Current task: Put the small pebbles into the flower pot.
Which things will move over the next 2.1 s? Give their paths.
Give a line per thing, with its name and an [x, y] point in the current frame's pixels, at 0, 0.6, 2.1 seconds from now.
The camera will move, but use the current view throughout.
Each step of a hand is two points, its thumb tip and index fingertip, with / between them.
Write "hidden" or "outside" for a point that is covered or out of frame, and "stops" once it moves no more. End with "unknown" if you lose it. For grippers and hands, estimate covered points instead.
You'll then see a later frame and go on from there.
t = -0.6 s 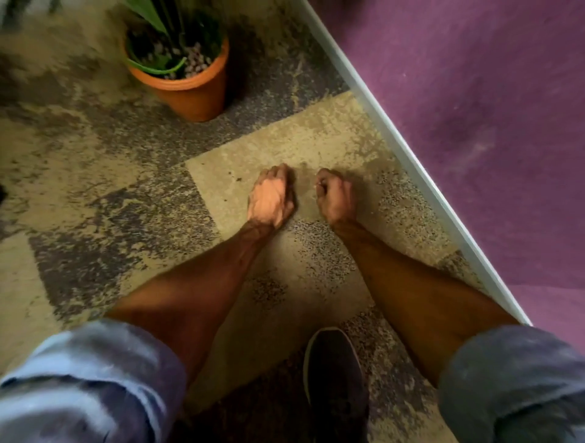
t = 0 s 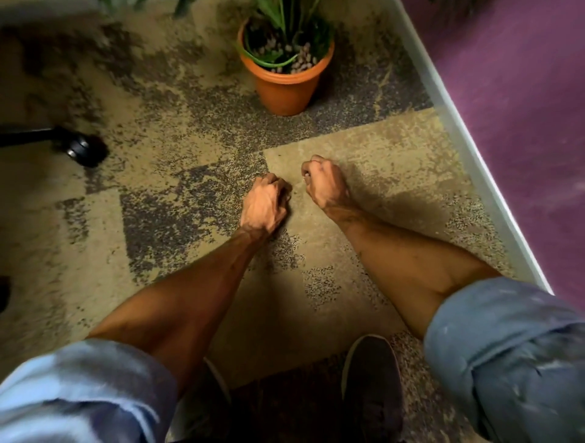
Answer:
small brown pebbles: [286, 189] hidden [264, 40]
small brown pebbles: [306, 174] hidden [304, 40]
left hand: [277, 201]/[287, 189] [285, 201]/[282, 182] [260, 41]/[260, 30]
right hand: [312, 179]/[305, 177] [304, 168]/[300, 163] [306, 40]/[308, 44]

